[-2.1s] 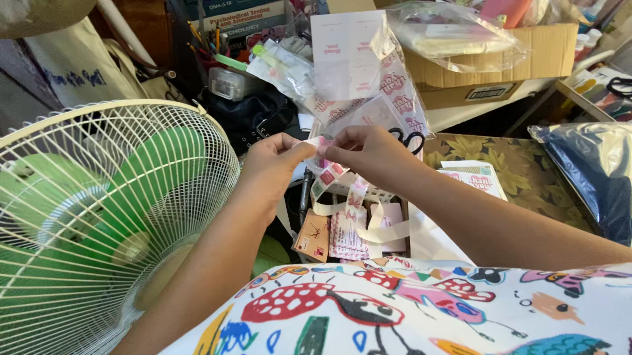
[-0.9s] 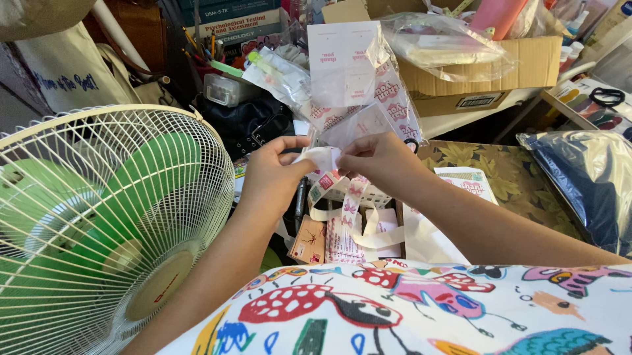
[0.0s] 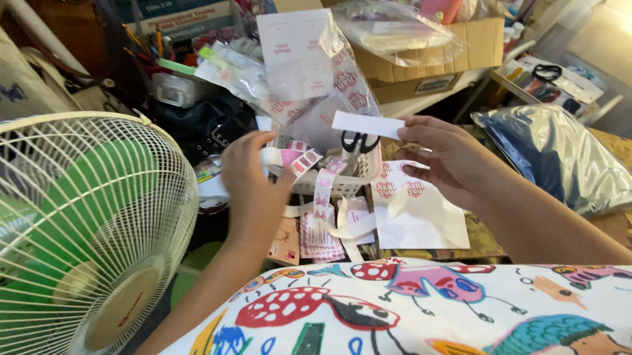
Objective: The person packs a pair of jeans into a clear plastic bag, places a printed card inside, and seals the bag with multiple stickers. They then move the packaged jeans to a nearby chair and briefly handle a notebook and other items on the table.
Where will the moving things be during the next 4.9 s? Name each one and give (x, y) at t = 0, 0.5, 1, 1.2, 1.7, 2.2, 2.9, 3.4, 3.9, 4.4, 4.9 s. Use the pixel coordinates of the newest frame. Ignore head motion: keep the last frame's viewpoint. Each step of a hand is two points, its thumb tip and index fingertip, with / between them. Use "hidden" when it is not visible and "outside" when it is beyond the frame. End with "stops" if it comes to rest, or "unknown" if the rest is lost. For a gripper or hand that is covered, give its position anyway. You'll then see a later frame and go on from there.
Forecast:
pink rectangular sticker: (369, 124) (415, 160) (472, 148) (496, 124) (564, 127) (592, 148) (564, 165) (538, 167) (545, 153) (527, 170) (521, 171)
jeans in clear plastic bag: (555, 156) (555, 156) (555, 156) (555, 156) (592, 168) outside outside stops
left hand: (293, 170)/(271, 136) (387, 166)/(382, 157) (441, 142)/(434, 137) (484, 133)/(476, 128) (550, 139)/(544, 136) (580, 159)/(569, 157) (553, 162)/(533, 167) (509, 165)/(502, 172) (521, 147)/(513, 153) (504, 166)/(491, 172) (500, 168)/(475, 171)
right hand: (408, 134)/(401, 125) (460, 162)/(449, 152) (498, 179)/(488, 183) (549, 170)/(538, 169) (532, 180)/(540, 147) (584, 213)/(560, 197) (598, 153)/(581, 158) (583, 165)/(571, 161) (583, 154)/(568, 150) (564, 168)/(561, 161) (558, 170)/(556, 167)

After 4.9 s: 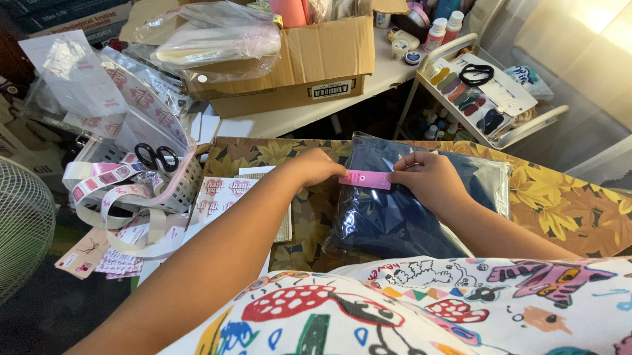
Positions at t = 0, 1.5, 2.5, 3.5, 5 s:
pink rectangular sticker: (365, 178) (366, 178) (364, 160) hidden hidden
jeans in clear plastic bag: (421, 201) (421, 201) (374, 180) (257, 211) outside
left hand: (346, 175)/(331, 178) (373, 204)/(355, 168) (369, 186)/(368, 192) (257, 166)/(298, 180) (365, 282)/(378, 288)
right hand: (392, 179)/(397, 175) (379, 218)/(370, 183) (395, 233)/(393, 181) (376, 194)/(380, 197) outside

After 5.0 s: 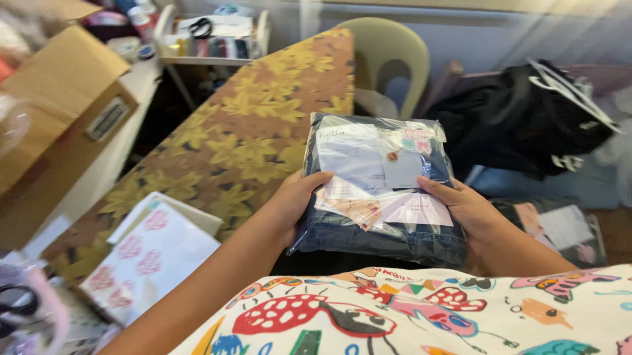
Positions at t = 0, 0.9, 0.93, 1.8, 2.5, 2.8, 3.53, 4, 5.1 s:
jeans in clear plastic bag: (378, 187) outside outside outside (592, 195) (609, 206) outside (608, 195) outside
left hand: (330, 174)/(339, 174) (565, 159)/(561, 156) (568, 157)/(564, 157) (574, 178)/(559, 175) (524, 193)/(546, 179) (524, 212)/(531, 193) (524, 205)/(520, 200) (500, 212)/(508, 200) (587, 98)/(585, 96)
right hand: (423, 179)/(414, 182) outside outside outside (538, 248)/(569, 234) (546, 243)/(564, 231) outside (589, 237)/(613, 224) outside

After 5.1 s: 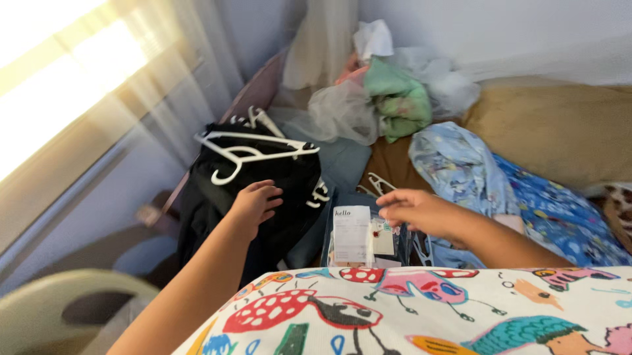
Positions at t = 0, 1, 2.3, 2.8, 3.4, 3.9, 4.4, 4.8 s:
black pants on white hanger: (252, 192) (265, 190) (215, 195) (203, 211) (178, 184) (212, 184) (204, 208) (193, 235)
black pants on white hanger: hidden hidden (285, 211) (302, 175) (293, 170) (245, 190) (221, 197) (212, 222)
white pants on white hanger: hidden hidden hidden hidden hidden (247, 154) (259, 201) (232, 209)
left hand: (273, 190)/(273, 183) (228, 139)/(238, 142) (132, 182)/(143, 198) (107, 212)/(124, 230) (219, 161)/(222, 173) (242, 167)/(255, 176) (185, 183)/(191, 186) (188, 201)/(190, 202)
right hand: (385, 213)/(379, 208) (389, 250)/(383, 244) (348, 210)/(343, 206) (336, 198)/(331, 159) (346, 129)/(338, 134) (245, 201)/(230, 189) (276, 172)/(261, 149) (255, 210)/(226, 196)

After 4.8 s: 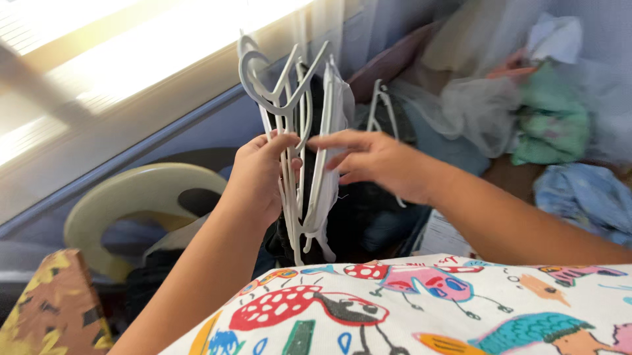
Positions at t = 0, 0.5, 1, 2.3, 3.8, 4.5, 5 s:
black pants on white hanger: (284, 168) (266, 173) (267, 164) (358, 159) (303, 158) stops
black pants on white hanger: (306, 163) (281, 150) (276, 150) hidden hidden hidden hidden
white pants on white hanger: (329, 158) (319, 144) (317, 144) hidden hidden hidden hidden
camouflage pants: (380, 202) (380, 202) (390, 130) (612, 182) outside (492, 311) (495, 338)
white plastic hanger: (383, 118) (413, 128) (407, 129) hidden outside (599, 255) (613, 294)
left hand: (295, 136)/(295, 137) (256, 134)/(262, 144) (255, 133)/(265, 139) (400, 65)/(397, 72) (486, 124)/(449, 89) (494, 153)/(469, 124) (504, 170)/(502, 150)
right hand: (348, 166)/(324, 143) (419, 139)/(446, 138) (410, 142)/(412, 150) outside (526, 245)/(522, 235) (590, 280)/(545, 264) (613, 318)/(584, 353)

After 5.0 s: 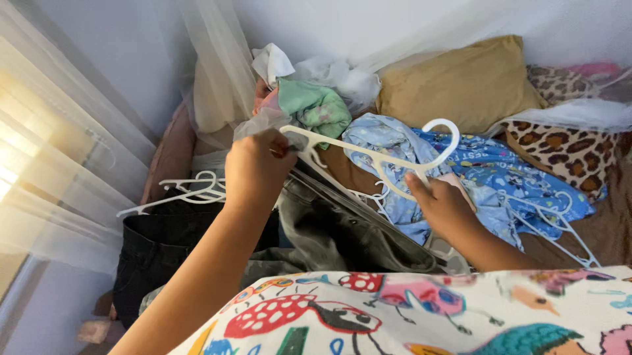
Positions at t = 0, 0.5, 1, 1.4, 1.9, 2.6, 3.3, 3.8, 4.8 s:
camouflage pants: (336, 232) (329, 256) (280, 285) (304, 274) (308, 280) (290, 330) outside outside outside
white plastic hanger: (385, 168) (386, 204) (371, 232) (487, 143) (385, 182) hidden hidden hidden hidden
left hand: (292, 155)/(283, 146) (304, 209)/(297, 198) (311, 257)/(315, 255) (293, 239)/(294, 243) (265, 259)/(270, 259) outside/(279, 353) unknown
right hand: (408, 179)/(424, 207) (417, 216)/(428, 232) (395, 215)/(415, 227) (463, 155)/(464, 166) (392, 183)/(393, 192) (245, 328)/outside outside outside unknown

